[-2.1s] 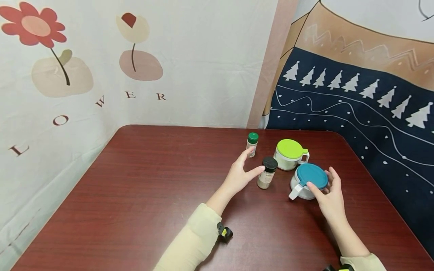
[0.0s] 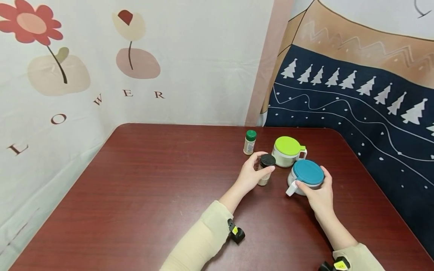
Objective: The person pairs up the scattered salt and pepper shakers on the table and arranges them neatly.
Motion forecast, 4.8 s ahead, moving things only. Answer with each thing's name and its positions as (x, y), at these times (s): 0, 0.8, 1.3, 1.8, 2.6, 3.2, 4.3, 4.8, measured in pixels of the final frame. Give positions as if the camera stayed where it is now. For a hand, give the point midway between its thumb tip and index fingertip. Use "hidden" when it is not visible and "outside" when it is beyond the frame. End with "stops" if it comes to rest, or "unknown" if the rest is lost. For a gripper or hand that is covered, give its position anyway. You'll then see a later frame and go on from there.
black-capped spice shaker: (265, 170) (265, 171) (264, 170) (262, 169) (252, 170) (240, 170) (221, 173) (211, 173)
blue-lidded seasoning jar: (306, 178) (306, 179) (306, 179) (305, 179) (300, 178) (290, 176) (269, 172) (257, 172)
left hand: (265, 161) (265, 162) (264, 160) (262, 160) (251, 161) (238, 161) (218, 165) (208, 166)
right hand: (305, 173) (305, 175) (305, 175) (304, 175) (299, 176) (288, 173) (267, 169) (254, 169)

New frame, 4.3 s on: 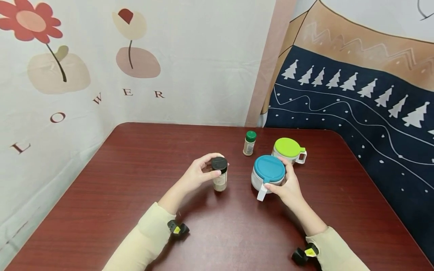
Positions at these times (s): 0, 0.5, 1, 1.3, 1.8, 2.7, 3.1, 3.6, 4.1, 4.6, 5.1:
black-capped spice shaker: (220, 174) (210, 174) (197, 171) (194, 171) (185, 174) (175, 174) (173, 174) (170, 175) stops
blue-lidded seasoning jar: (269, 174) (257, 174) (246, 174) (241, 174) (232, 175) (218, 177) (213, 177) (208, 177) (207, 178) (204, 179) (202, 178)
left hand: (217, 166) (207, 167) (194, 165) (191, 166) (181, 168) (170, 168) (168, 167) (165, 168) (163, 169) stops
right hand: (266, 170) (254, 171) (242, 171) (237, 171) (227, 172) (212, 173) (207, 175) (204, 175) (202, 176) (200, 176) (198, 175)

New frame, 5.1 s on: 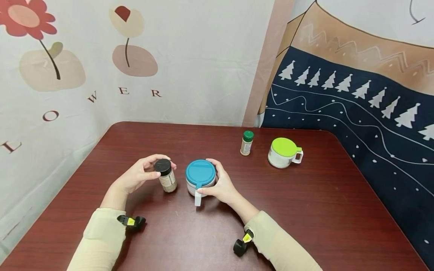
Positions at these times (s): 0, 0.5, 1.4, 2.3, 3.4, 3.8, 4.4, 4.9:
left hand: (160, 169) (160, 170) (161, 169) (160, 168) (156, 156) (156, 153) (166, 154) (180, 156)
right hand: (197, 175) (195, 175) (195, 176) (194, 175) (204, 166) (211, 163) (223, 162) (234, 160)

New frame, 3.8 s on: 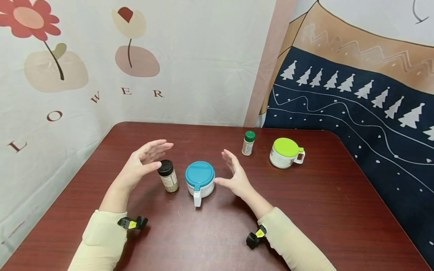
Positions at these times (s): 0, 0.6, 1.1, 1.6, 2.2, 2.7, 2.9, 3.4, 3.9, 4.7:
left hand: (158, 153) (168, 153) (181, 156) (189, 153) (207, 148) (220, 144) (224, 143) (237, 143) (240, 140) (243, 136)
right hand: (213, 163) (224, 162) (236, 160) (246, 153) (265, 144) (281, 140) (287, 138) (301, 136) (305, 137) (303, 141)

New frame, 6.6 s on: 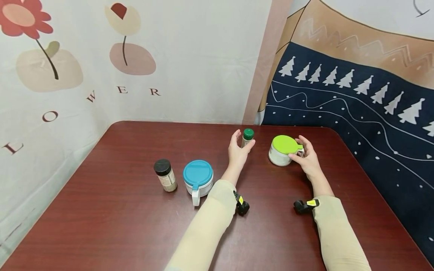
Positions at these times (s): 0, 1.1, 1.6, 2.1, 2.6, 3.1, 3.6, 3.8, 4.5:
small green-capped spice shaker: (247, 140) (248, 140) (248, 140) (248, 140) (248, 140) (250, 142) (250, 144) (250, 145) (247, 149)
left hand: (241, 135) (242, 133) (243, 132) (244, 133) (245, 132) (246, 134) (248, 137) (249, 138) (246, 142)
right hand: (289, 145) (288, 146) (285, 146) (284, 147) (283, 147) (282, 148) (284, 147) (284, 148) (282, 152)

